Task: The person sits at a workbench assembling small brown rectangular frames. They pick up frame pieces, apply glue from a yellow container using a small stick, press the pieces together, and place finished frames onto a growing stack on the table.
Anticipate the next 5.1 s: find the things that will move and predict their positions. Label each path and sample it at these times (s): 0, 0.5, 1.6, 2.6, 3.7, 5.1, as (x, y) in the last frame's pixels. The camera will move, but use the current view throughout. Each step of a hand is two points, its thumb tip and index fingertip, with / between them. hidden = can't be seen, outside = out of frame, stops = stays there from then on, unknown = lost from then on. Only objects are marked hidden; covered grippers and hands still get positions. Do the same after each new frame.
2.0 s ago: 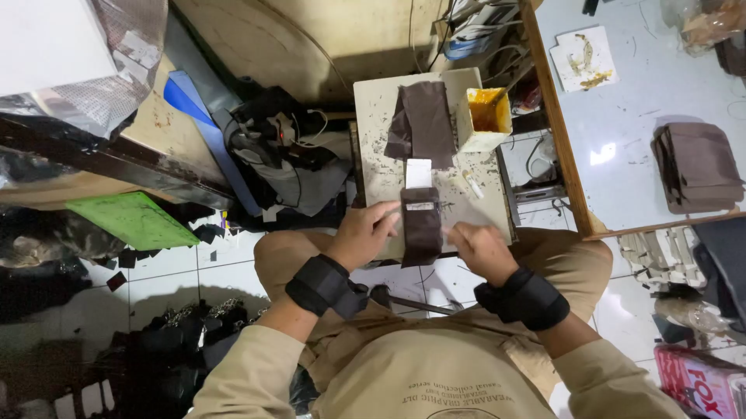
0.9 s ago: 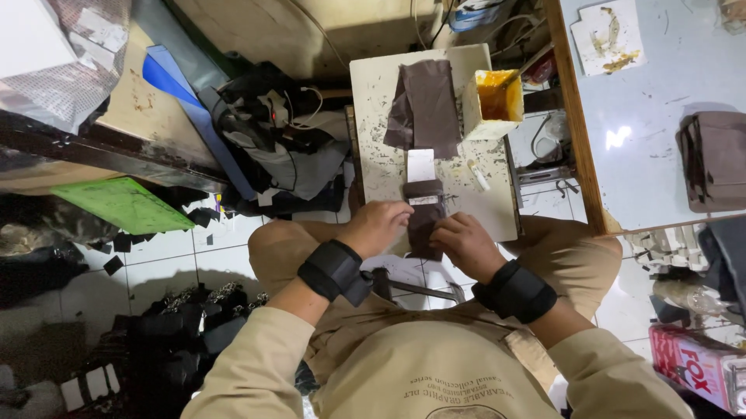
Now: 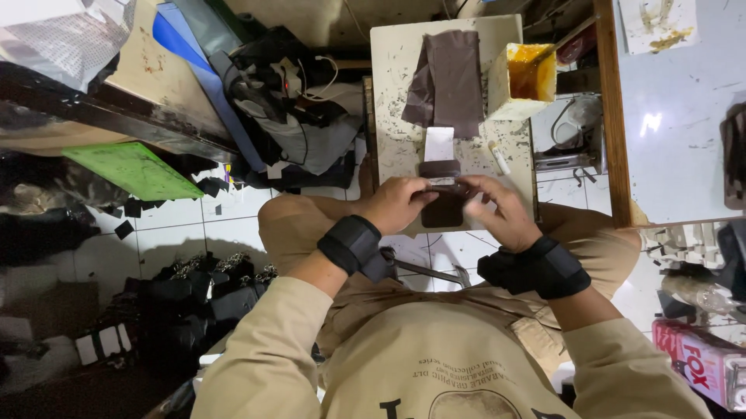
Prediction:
left hand: (436, 192)/(429, 199) (427, 190)/(408, 203) (425, 189)/(414, 197) (424, 189)/(415, 194) (414, 176)/(402, 185) (439, 270)/(469, 215)
right hand: (466, 206)/(463, 180) (454, 196)/(458, 194) (453, 191)/(462, 194) (449, 203)/(430, 182) (454, 203)/(446, 175) (472, 186)/(466, 150)

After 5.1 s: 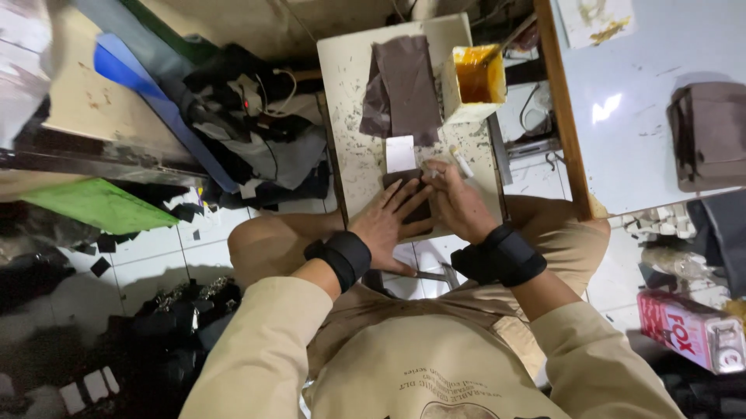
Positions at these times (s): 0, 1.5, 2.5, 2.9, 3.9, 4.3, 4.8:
brown leather pocket piece: (408, 196) (423, 199) (531, 177) (745, 105) outside stops
white card template: (400, 155) (457, 143) (620, 86) stops
left hand: (417, 277)/(441, 220) (419, 190)/(412, 193) (516, 169)/(488, 139) (489, 152)/(486, 140) (448, 158)/(434, 187) (440, 169)/(442, 171) (429, 151)/(440, 123)
right hand: (439, 191)/(430, 157) (446, 136)/(446, 142) (522, 163)/(528, 164) outside (442, 171)/(472, 132) (469, 166)/(485, 143) (436, 182)/(437, 136)

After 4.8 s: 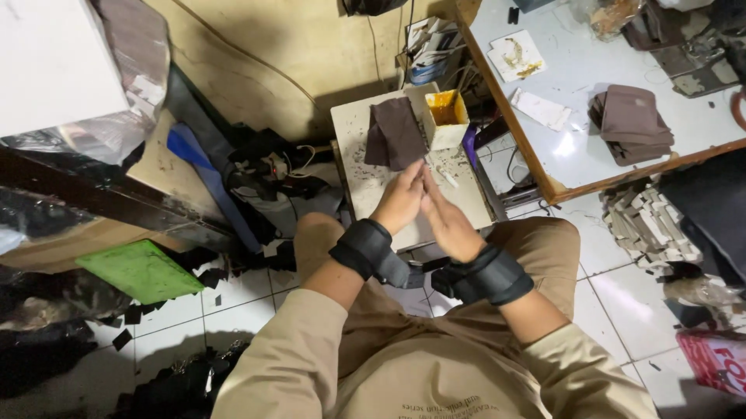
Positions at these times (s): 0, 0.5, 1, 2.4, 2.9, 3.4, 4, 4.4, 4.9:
left hand: (419, 181)/(426, 160) (424, 169)/(411, 181) (424, 189)/(420, 172) (423, 189)/(413, 172) (414, 182)/(408, 168) (398, 183)/(397, 174) (398, 187)/(395, 178) (398, 187)/(395, 178) (405, 188)/(401, 179)
right hand: (423, 192)/(422, 163) (427, 193)/(419, 203) (416, 183)/(413, 181) (430, 192)/(431, 189) (448, 182)/(453, 197) (416, 218)/(407, 204) (408, 232)/(399, 210) (408, 246)/(401, 238) (437, 231)/(425, 221)

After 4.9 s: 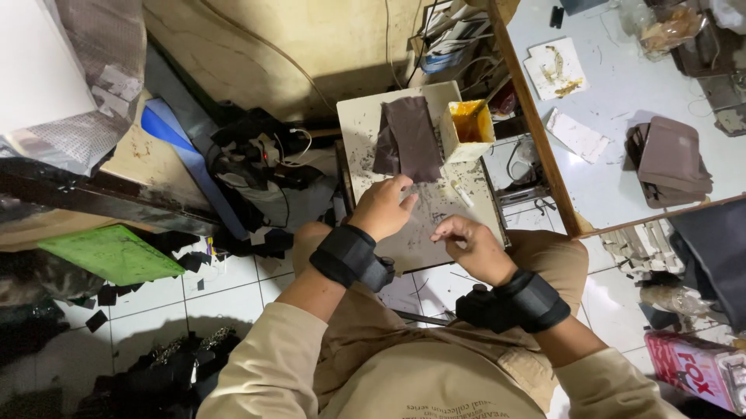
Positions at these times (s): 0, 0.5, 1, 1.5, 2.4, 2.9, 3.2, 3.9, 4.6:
brown leather pocket piece: (671, 151) (671, 151) (671, 151) (671, 151) (671, 151) (671, 151) (671, 151) (671, 151) (670, 167)
left hand: (414, 197)/(409, 185) (427, 202)/(424, 188) (431, 203)/(431, 191) (434, 201)/(433, 190) (432, 189)/(405, 192) (411, 187)/(393, 194) (409, 187)/(395, 196) (425, 188)/(412, 197) (430, 197)/(418, 203)
right hand: (445, 244)/(432, 233) (450, 235)/(451, 218) (451, 231)/(449, 218) (456, 208)/(450, 195) (581, 108)/(564, 128) (712, 35)/(714, 33) (699, 75)/(706, 80) (638, 118)/(674, 117) (638, 175)/(658, 124)

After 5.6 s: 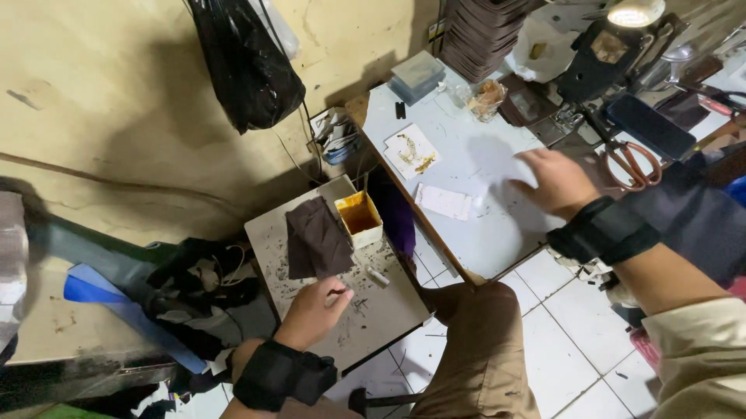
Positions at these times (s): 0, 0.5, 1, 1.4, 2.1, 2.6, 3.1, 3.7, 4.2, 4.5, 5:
brown leather pocket piece: (564, 177) (586, 164) (586, 164) (586, 164) hidden hidden hidden hidden hidden hidden hidden
white card template: (444, 201) (435, 191) (438, 115) (428, 115) stops
stack of brown leather pockets: (589, 180) (558, 165) stops
bundle of brown rectangular frames: outside outside outside outside outside outside outside outside outside (326, 234) (313, 307)
left hand: (351, 294)/(342, 303) (341, 290)/(314, 306) (338, 290)/(311, 306) (335, 287)/(313, 302) (331, 288)/(309, 303) (332, 286)/(317, 300) (334, 283)/(320, 299) (333, 284)/(319, 302) (317, 259)/(308, 269) (311, 284)/(238, 235) (321, 318)/(288, 276)
right hand: (511, 183)/(513, 160) (453, 196)/(446, 179) (452, 117)/(455, 104) (424, 162)/(425, 145) (461, 70)/(480, 27) (488, 38)/outside (476, 42)/(493, 5) (487, 29)/(498, 4) (449, 38)/outside (346, 248)/(329, 217) (322, 337)/(310, 305)

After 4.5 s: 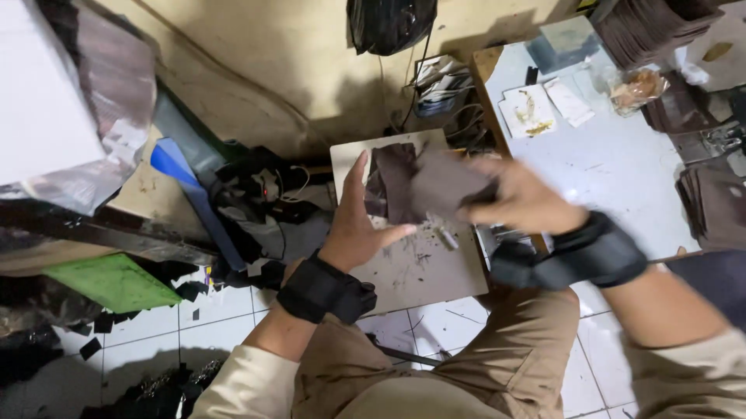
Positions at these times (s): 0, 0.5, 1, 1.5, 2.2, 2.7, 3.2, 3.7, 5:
bundle of brown rectangular frames: (452, 186) (388, 253) (394, 255) (383, 218) (358, 169) (362, 168) (359, 166) (373, 168) (369, 160)
left hand: (414, 229)/(363, 154) (388, 264)/(371, 213) (382, 268)/(383, 227) (389, 226)/(356, 179) (361, 167)/(349, 164) (359, 178)/(347, 179) (355, 176)/(340, 175) (372, 191)/(361, 178) (380, 189)/(378, 180)
right hand: (466, 208)/(455, 171) (391, 281)/(385, 248) (395, 291)/(403, 229) (388, 239)/(390, 212) (364, 171)/(379, 175) (370, 181)/(379, 169) (376, 182)/(386, 170) (506, 141)/(510, 130) (663, 65)/(683, 42)

